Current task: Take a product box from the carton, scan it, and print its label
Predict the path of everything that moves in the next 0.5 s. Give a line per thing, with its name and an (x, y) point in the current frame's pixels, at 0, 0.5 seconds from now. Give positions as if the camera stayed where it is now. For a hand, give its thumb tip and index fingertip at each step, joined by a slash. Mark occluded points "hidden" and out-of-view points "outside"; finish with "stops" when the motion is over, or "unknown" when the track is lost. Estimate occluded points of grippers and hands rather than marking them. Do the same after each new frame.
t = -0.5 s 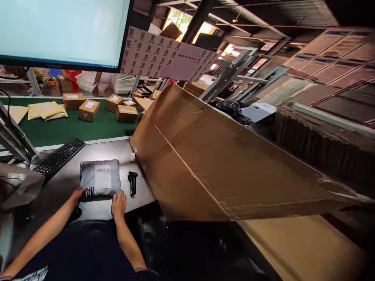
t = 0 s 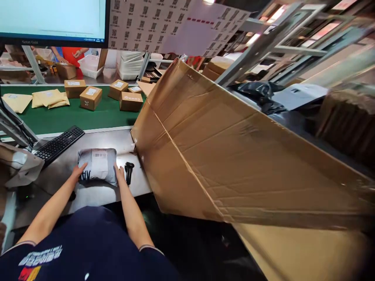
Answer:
gray plastic parcel with white label: (97, 167) (104, 156)
left hand: (88, 163)/(86, 165) (89, 159)/(85, 158)

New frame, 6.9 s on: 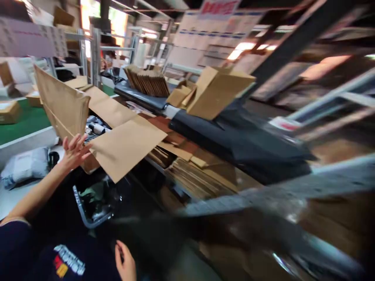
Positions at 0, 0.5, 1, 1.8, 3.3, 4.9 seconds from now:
large brown cardboard carton: (97, 129) (104, 126) (102, 122) (103, 120) (108, 121) hidden
left hand: (86, 153)/(88, 148) (81, 140)/(77, 139) (81, 146)/(76, 145) (79, 142)/(70, 148) (79, 130)/(69, 133) unknown
right hand: (115, 248)/(113, 243) (157, 227)/(153, 225) (126, 193)/(122, 191) (141, 164)/(137, 165) (144, 153)/(141, 149) (153, 175)/(149, 175)

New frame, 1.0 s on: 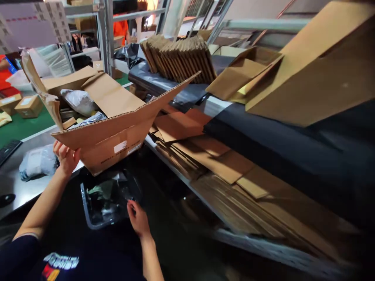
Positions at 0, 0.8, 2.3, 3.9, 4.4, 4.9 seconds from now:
left hand: (79, 152)/(74, 151) (68, 153)/(61, 158) (75, 135)/(66, 138) unknown
right hand: (130, 206)/(128, 202) (153, 175)/(147, 175) (155, 166)/(151, 160) (170, 188)/(165, 187) (166, 193)/(160, 191) (168, 194)/(162, 192)

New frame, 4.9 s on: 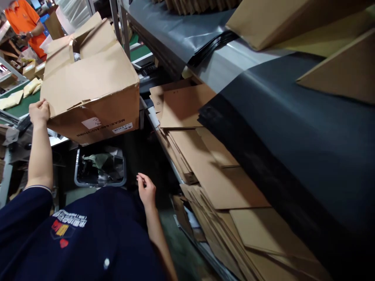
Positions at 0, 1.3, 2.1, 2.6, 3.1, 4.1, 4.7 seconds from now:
right hand: (139, 177)/(137, 174) (139, 177)/(137, 174) (140, 181)/(139, 178) (143, 186)/(143, 183) stops

